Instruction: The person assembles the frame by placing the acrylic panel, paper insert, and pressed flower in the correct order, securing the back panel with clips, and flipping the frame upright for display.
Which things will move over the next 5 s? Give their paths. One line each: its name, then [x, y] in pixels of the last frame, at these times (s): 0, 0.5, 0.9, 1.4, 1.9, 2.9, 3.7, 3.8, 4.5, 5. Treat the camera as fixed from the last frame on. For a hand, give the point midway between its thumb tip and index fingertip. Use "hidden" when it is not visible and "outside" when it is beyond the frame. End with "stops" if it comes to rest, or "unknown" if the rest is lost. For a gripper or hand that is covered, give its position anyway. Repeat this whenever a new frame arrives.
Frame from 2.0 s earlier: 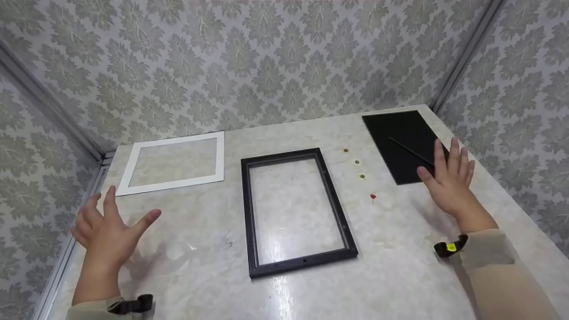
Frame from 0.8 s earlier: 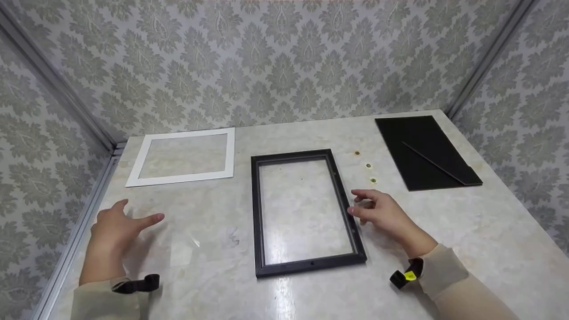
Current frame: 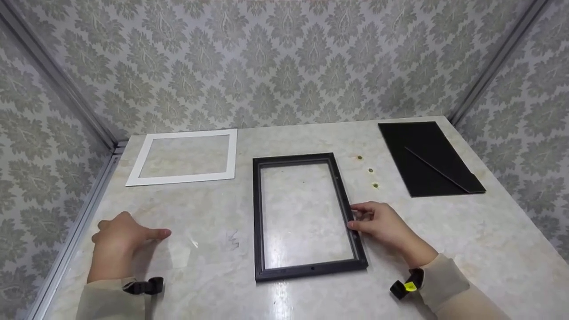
clear acrylic panel: [180, 233] [179, 233] [177, 229] [164, 213] [164, 172] [222, 178] [273, 204] [276, 206] [295, 212] [295, 213]
left hand: [147, 228] [142, 224] [126, 214] [108, 207] [115, 195] [172, 186] [209, 196] [213, 198] [234, 213] [222, 208]

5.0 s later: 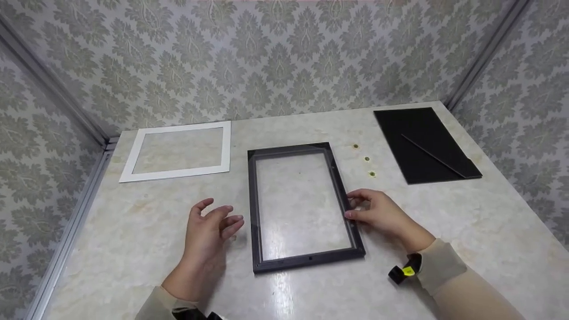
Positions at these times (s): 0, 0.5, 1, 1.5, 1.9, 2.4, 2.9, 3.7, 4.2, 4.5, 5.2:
left hand: [218, 202] [239, 209] [250, 221] [259, 238] [258, 231] [256, 232] [247, 215] [134, 166] [131, 173] [143, 177] [131, 172]

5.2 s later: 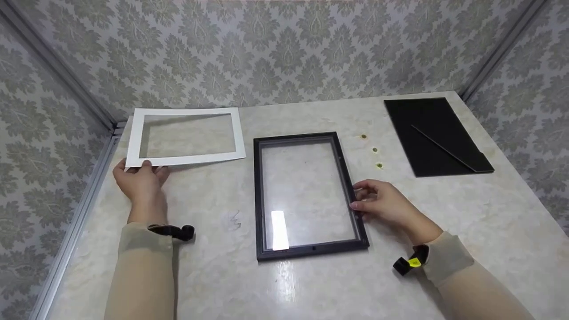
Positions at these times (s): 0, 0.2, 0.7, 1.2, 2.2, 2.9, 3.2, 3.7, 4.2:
white paper mat insert: [188, 136] [184, 138] [192, 126] [232, 138] [293, 187] [305, 190] stops
left hand: [138, 157] [136, 161] [132, 153] [167, 139] [240, 139] [258, 157] stops

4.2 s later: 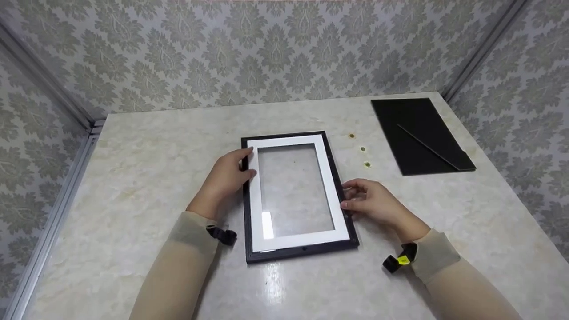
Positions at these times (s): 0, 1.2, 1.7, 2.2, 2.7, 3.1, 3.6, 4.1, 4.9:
small red pressed flower: hidden hidden [377, 185] [377, 185] [376, 185] [375, 184] [336, 161] [306, 159] [304, 158]
right hand: [335, 195] [337, 195] [369, 169] [374, 190] [377, 187] [375, 185] [337, 164] [309, 162] [307, 157]

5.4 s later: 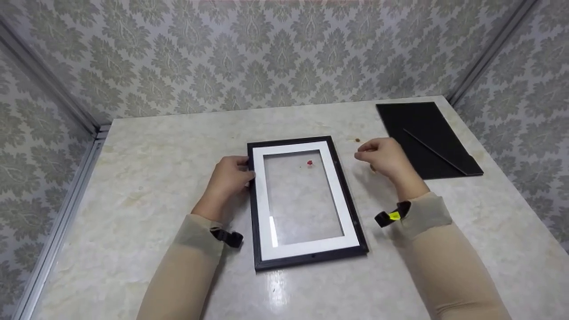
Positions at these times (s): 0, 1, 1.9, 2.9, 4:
pale yellow pressed daisy: [374, 169] [374, 169] [374, 168] [357, 157] [315, 186]
right hand: [350, 152] [371, 164] [372, 164] [356, 156] [315, 181]

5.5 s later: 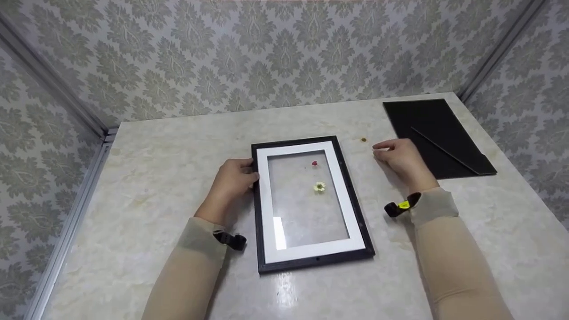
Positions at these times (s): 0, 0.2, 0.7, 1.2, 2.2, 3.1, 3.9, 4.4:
white pressed daisy: [375, 152] [375, 152] [375, 152] [376, 154] [372, 154] [310, 193] [292, 206] [292, 206]
right hand: [368, 149] [369, 149] [369, 151] [370, 154] [368, 152] [306, 190] [290, 193] [341, 140]

